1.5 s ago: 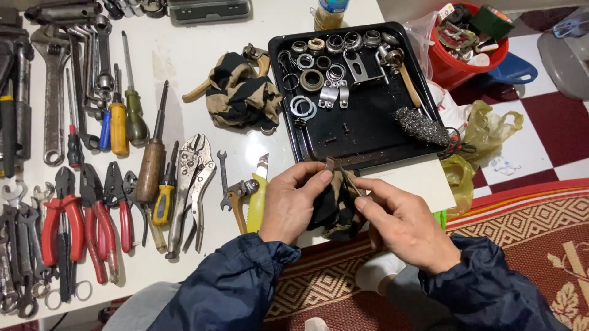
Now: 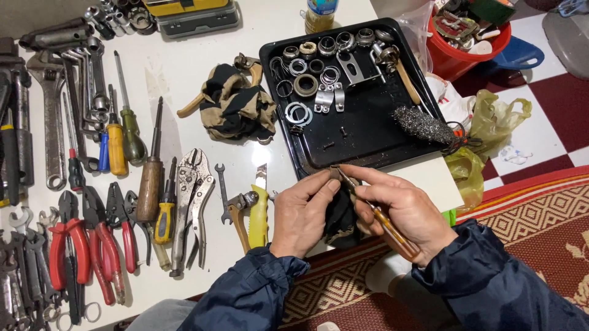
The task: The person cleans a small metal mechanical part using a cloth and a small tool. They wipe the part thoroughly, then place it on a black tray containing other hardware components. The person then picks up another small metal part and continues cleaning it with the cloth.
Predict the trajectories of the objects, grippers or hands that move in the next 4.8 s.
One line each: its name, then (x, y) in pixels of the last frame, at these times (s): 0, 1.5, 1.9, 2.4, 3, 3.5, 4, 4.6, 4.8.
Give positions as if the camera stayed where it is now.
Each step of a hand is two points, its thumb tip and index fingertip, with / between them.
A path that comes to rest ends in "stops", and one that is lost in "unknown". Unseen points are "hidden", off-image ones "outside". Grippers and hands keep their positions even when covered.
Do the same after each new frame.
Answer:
amber-handled screwdriver: (378, 213) (378, 210) (388, 209) (387, 209) (388, 211) (393, 211) (393, 211) (361, 189) (360, 190)
left hand: (335, 185)/(334, 172) (343, 181)/(339, 164) (342, 184)/(339, 171) (344, 183)/(339, 168) (339, 184)/(343, 176) (336, 187)/(343, 188) (335, 186)/(341, 186) (336, 186)/(340, 181) (335, 185)/(338, 180)
right hand: (364, 189)/(347, 165) (363, 187)/(344, 161) (374, 188)/(351, 162) (371, 186)/(347, 160) (373, 191)/(348, 160) (375, 192)/(347, 170) (374, 192)/(348, 168) (369, 195)/(347, 171) (367, 199)/(347, 175)

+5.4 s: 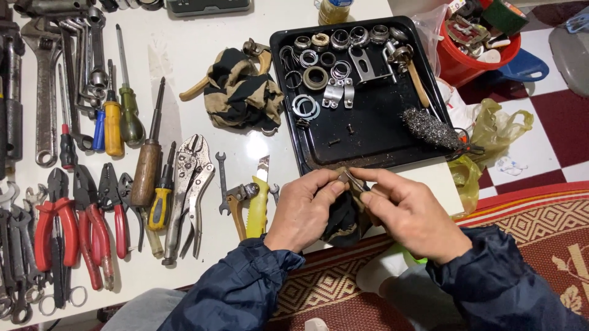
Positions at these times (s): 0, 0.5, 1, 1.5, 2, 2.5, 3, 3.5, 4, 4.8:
amber-handled screwdriver: (363, 189) (364, 189) (369, 191) (390, 210) (394, 211) (396, 211) (393, 211) (393, 210) (394, 211) (380, 214)
left hand: (341, 185)/(346, 182) (338, 180)/(346, 182) (340, 182)/(347, 182) (340, 186)/(348, 178) (339, 185)/(346, 177) (340, 185)/(349, 180) (337, 184)/(343, 175) (337, 183)/(344, 172) (340, 184)/(345, 174) (328, 172)/(345, 177)
right hand: (371, 200)/(352, 175) (374, 202)/(352, 175) (376, 198)/(353, 173) (379, 192)/(356, 170) (380, 189)/(355, 171) (379, 187)/(357, 171) (376, 188)/(351, 168) (378, 186)/(350, 165) (379, 186)/(348, 167) (365, 193)/(346, 163)

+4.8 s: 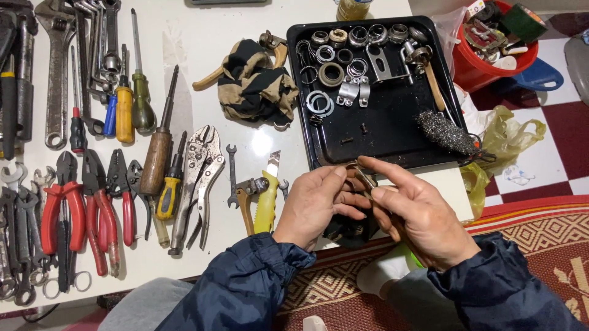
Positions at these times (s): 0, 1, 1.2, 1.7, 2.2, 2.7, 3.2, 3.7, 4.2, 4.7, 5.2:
amber-handled screwdriver: (392, 215) (396, 219) (395, 217) (392, 217) (393, 217) (392, 213) (393, 214) (370, 191) (368, 189) (366, 181) (369, 185)
small metal mechanical part: (351, 171) (352, 175) (352, 177) stops
right hand: (378, 193)/(359, 162) (382, 192)/(362, 166) (380, 190)/(360, 168) (380, 195)/(361, 165) (376, 199)/(358, 168) (378, 196)/(358, 166) (381, 197)/(360, 166) (377, 203)/(374, 196) (382, 200)/(378, 195) (378, 192)/(374, 189) (378, 196)/(377, 199)

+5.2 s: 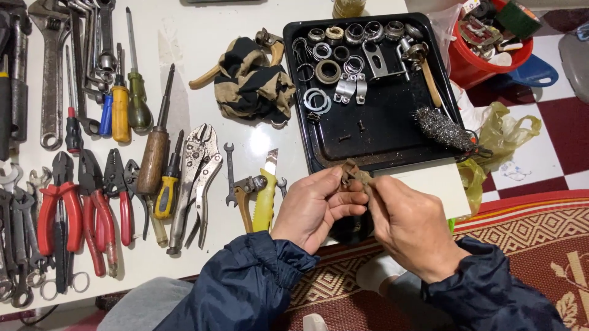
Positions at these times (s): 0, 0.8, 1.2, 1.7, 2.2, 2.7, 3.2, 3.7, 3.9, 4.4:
right hand: (374, 195)/(373, 197) (374, 195)/(378, 201) (372, 196)/(373, 198) (377, 191)/(372, 186) (376, 194)/(372, 194) (377, 197)/(378, 196) (381, 195)/(380, 193) (379, 193)/(380, 191) (380, 191)/(378, 189) (383, 191)/(383, 190)

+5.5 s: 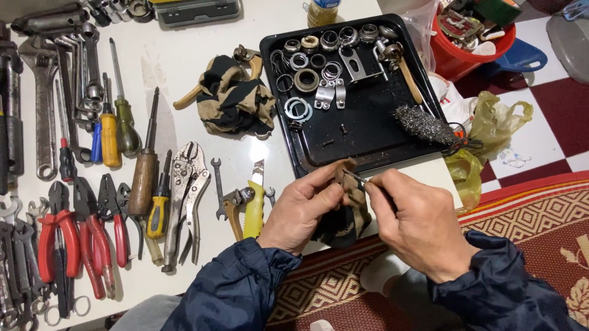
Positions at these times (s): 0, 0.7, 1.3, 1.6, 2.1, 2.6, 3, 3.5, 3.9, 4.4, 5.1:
left hand: (341, 191)/(348, 162) (342, 193)/(348, 163) (345, 193)/(348, 161) (345, 194)/(350, 164) (345, 199)/(354, 167) (343, 202)/(354, 168) (343, 203)/(355, 168) (342, 201)/(353, 169) (340, 198)/(349, 173) (339, 194)/(341, 169) (336, 199)/(339, 172)
right hand: (372, 190)/(373, 192) (372, 198)/(372, 198) (374, 187)/(378, 191) (375, 198)/(376, 200) (375, 202)/(374, 211) (378, 194)/(379, 198) (379, 198)/(379, 199) (376, 200)/(371, 183) (378, 202)/(368, 189) (378, 197)/(368, 176) (381, 201)/(368, 179)

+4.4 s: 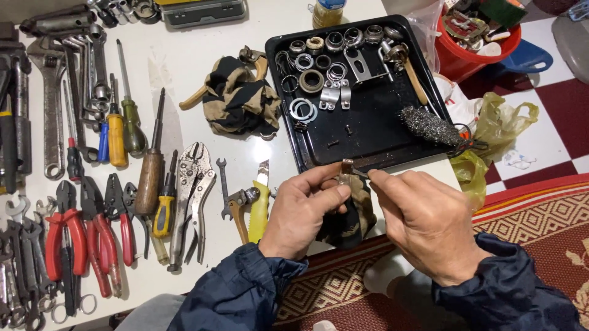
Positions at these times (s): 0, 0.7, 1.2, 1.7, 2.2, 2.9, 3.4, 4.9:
amber-handled screwdriver: (363, 174) (362, 177) (363, 183) (357, 179) (364, 189) (358, 180) (355, 181) (362, 189)
left hand: (343, 193)/(345, 168) (340, 198)/(343, 171) (339, 196)/(343, 177) (339, 196)/(343, 171) (355, 199)/(349, 173) (355, 194)/(350, 175) (353, 195)/(348, 173) (355, 202)/(348, 175)
right hand: (381, 196)/(372, 175) (385, 199)/(372, 178) (373, 197)/(366, 186) (373, 196)/(365, 181) (374, 201)/(368, 193) (370, 195)/(365, 180) (368, 198)/(361, 183) (374, 204)/(366, 198)

